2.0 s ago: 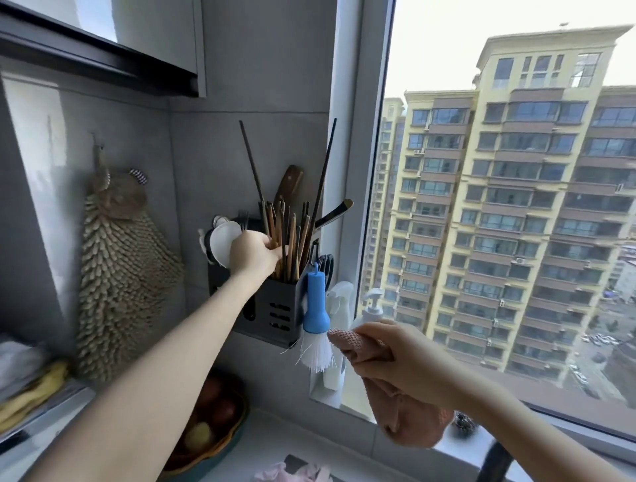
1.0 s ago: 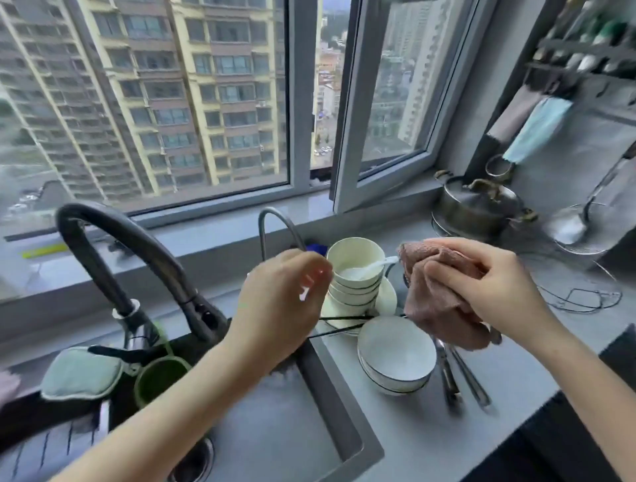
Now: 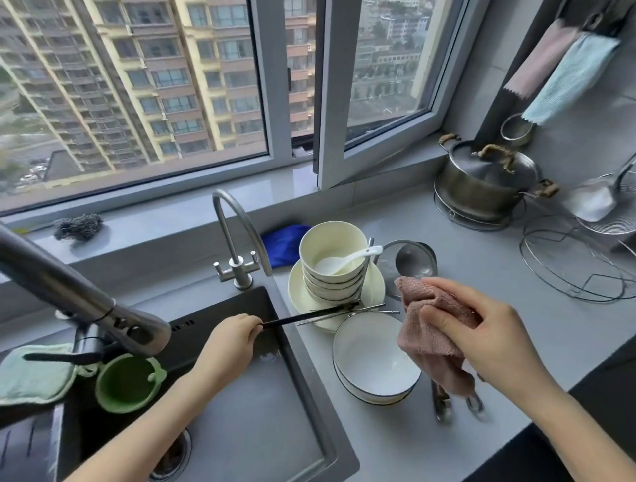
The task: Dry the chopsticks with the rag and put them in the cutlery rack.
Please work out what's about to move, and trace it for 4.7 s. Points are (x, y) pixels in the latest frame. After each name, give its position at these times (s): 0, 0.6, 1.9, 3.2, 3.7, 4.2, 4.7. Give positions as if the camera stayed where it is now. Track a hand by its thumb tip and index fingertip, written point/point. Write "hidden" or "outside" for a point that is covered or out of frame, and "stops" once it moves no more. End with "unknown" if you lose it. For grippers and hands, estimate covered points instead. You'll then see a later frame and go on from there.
pink rag: (431, 336) (247, 400) (320, 366) (278, 297) (291, 326) (232, 400) (229, 471)
pair of black chopsticks: (303, 317) (212, 346) (253, 298) (270, 358) (271, 335) (300, 371) (251, 343)
left hand: (257, 324)/(258, 327) (164, 345)/(150, 385) (242, 313)/(243, 323) (273, 368)/(251, 377) (268, 358)/(257, 368) (202, 271)/(225, 259) (148, 267)/(156, 277)
right hand: (414, 311)/(419, 278) (231, 370)/(236, 343) (338, 312)/(323, 314) (257, 302)/(296, 253) (286, 288)/(288, 277) (221, 367)/(209, 329) (200, 431)/(202, 413)

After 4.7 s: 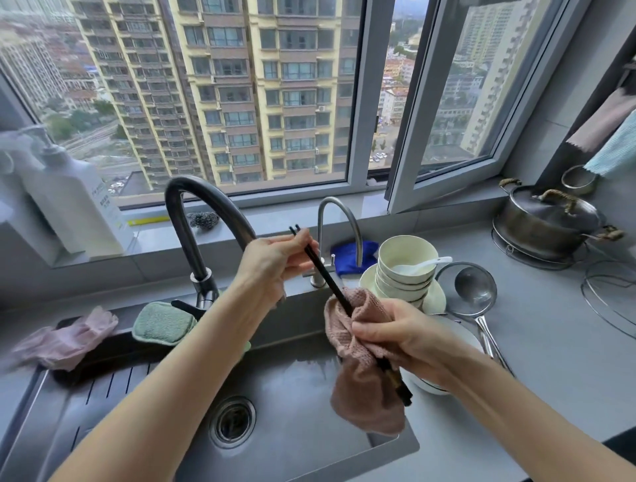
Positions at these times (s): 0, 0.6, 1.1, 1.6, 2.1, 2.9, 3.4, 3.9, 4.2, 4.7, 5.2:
pink rag: (362, 363) (372, 362) (351, 339) (180, 274) outside outside (140, 237) (519, 316) (562, 332) (528, 354) (468, 334)
pair of black chopsticks: (348, 310) (347, 297) (315, 275) outside outside outside hidden hidden hidden hidden hidden
left hand: (309, 231)/(313, 238) (316, 232)/(312, 238) (295, 230)/(306, 236) outside outside outside outside (388, 284)/(391, 281) (388, 321)/(393, 317) (390, 327)/(395, 323) (394, 327)/(397, 325)
right hand: (346, 333)/(342, 326) (355, 326)/(358, 321) (323, 318)/(327, 310) (139, 245)/(128, 231) outside outside (142, 201)/(116, 150) (513, 287)/(498, 253) (554, 305)/(546, 274) (475, 308)/(454, 292) (434, 313)/(420, 296)

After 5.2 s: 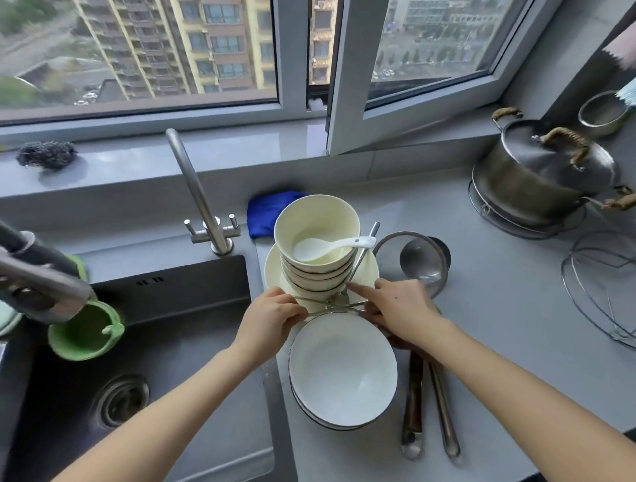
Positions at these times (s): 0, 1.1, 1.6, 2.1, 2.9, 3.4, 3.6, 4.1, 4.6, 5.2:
pink rag: (396, 336) (523, 418) outside (188, 448) (257, 269) (107, 280) (90, 353) outside outside hidden
pair of metal chopsticks: (336, 308) (426, 269) (275, 240) (211, 243) (236, 283) (223, 276) (239, 320) (106, 250) outside hidden
left hand: (302, 320)/(305, 319) (283, 307)/(293, 303) (222, 300)/(254, 307) (132, 311)/(141, 335) (111, 353)/(64, 411) (131, 340)/(131, 385) outside/(19, 283) outside unknown
right hand: (358, 303)/(344, 279) (467, 315)/(467, 323) (210, 349)/(209, 372) (221, 322)/(216, 344) (277, 245)/(306, 239) (136, 274)/(154, 246) (94, 325)/(121, 277) outside outside unknown

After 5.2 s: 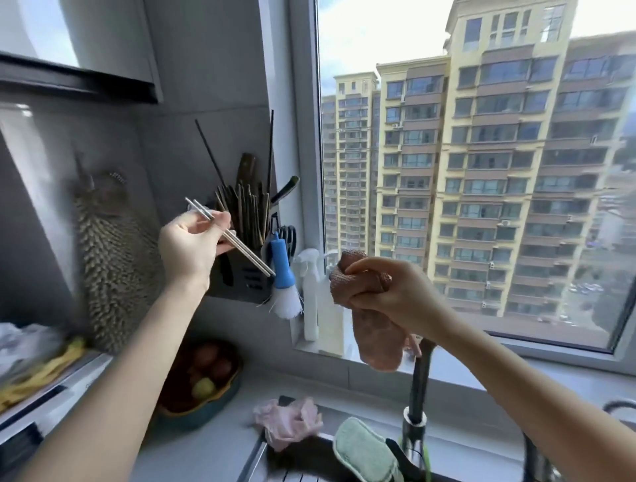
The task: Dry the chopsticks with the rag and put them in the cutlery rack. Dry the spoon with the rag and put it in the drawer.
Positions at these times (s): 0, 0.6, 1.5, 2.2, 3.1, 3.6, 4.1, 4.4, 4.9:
pink rag: (375, 320) (333, 312) outside outside outside outside hidden hidden hidden
pair of metal chopsticks: (231, 237) (231, 219) hidden hidden hidden hidden hidden hidden hidden
left hand: (228, 213)/(226, 215) (242, 211)/(237, 222) (430, 288)/(438, 272) outside outside outside unknown
right hand: (349, 303)/(341, 270) (317, 305)/(305, 279) outside/(548, 407) outside outside outside unknown

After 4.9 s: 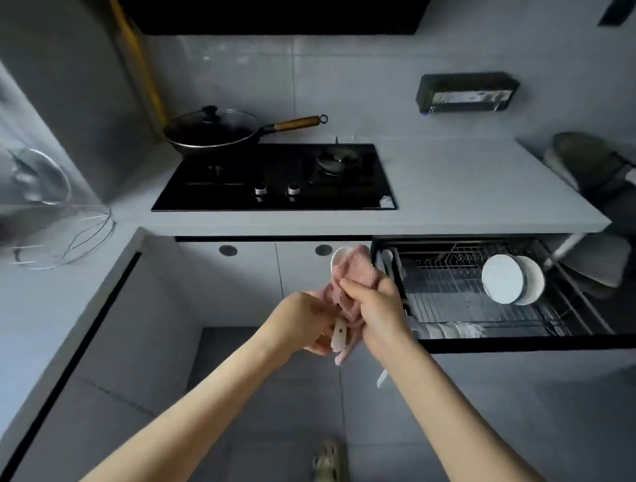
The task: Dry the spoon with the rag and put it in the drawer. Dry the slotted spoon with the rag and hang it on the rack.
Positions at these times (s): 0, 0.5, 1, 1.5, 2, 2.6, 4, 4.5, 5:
pink rag: (353, 293) (445, 262) (483, 251) (465, 271) (450, 282) (449, 262) outside outside outside
white ceramic spoon: (340, 298) (413, 241) (436, 241) (397, 264) (389, 260) (407, 250) hidden hidden hidden
left hand: (328, 311)/(338, 329) (406, 230)/(414, 241) (445, 242)/(450, 246) (400, 271)/(400, 273) (391, 271)/(386, 268) (414, 267)/(404, 261) outside outside outside
right hand: (339, 281)/(345, 269) (431, 253)/(436, 234) (477, 248)/(475, 238) (466, 275)/(460, 267) (449, 285)/(445, 276) (450, 264)/(440, 255) (5, 329)/outside outside outside

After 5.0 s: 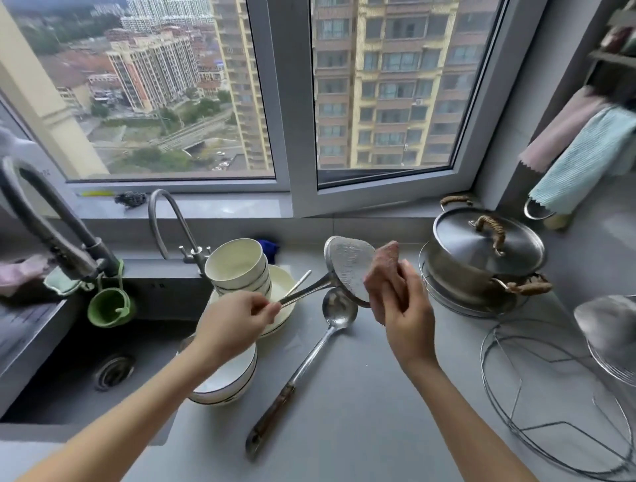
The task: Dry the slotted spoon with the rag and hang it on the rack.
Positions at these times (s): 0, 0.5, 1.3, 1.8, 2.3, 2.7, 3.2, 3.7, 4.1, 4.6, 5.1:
pink rag: (385, 278) (385, 266) (395, 263) (402, 268) (431, 262) (440, 283) (415, 270) (387, 288) (383, 344) (415, 321) (426, 326)
metal mesh skimmer: (353, 270) (355, 270) (362, 282) (363, 254) (373, 269) (392, 284) (394, 291) (396, 304) (402, 329) (389, 310) (384, 308)
left hand: (279, 297)/(270, 321) (267, 295)/(252, 311) (328, 278)/(330, 294) (334, 269)/(334, 279) (358, 264)/(345, 284) (355, 275)/(341, 284) (361, 251)/(385, 287) (367, 261)/(396, 276) (369, 272)/(393, 287) (363, 267)/(378, 277) (361, 259)/(377, 281)
right hand: (382, 282)/(389, 262) (368, 215)/(360, 214) (370, 208)/(360, 224) (365, 278)/(365, 251) (368, 256)/(363, 240) (408, 206)/(412, 241) (427, 246)/(428, 279) (396, 289)/(407, 253) (404, 352)/(355, 334) (449, 341)/(409, 339) (426, 302)/(420, 274)

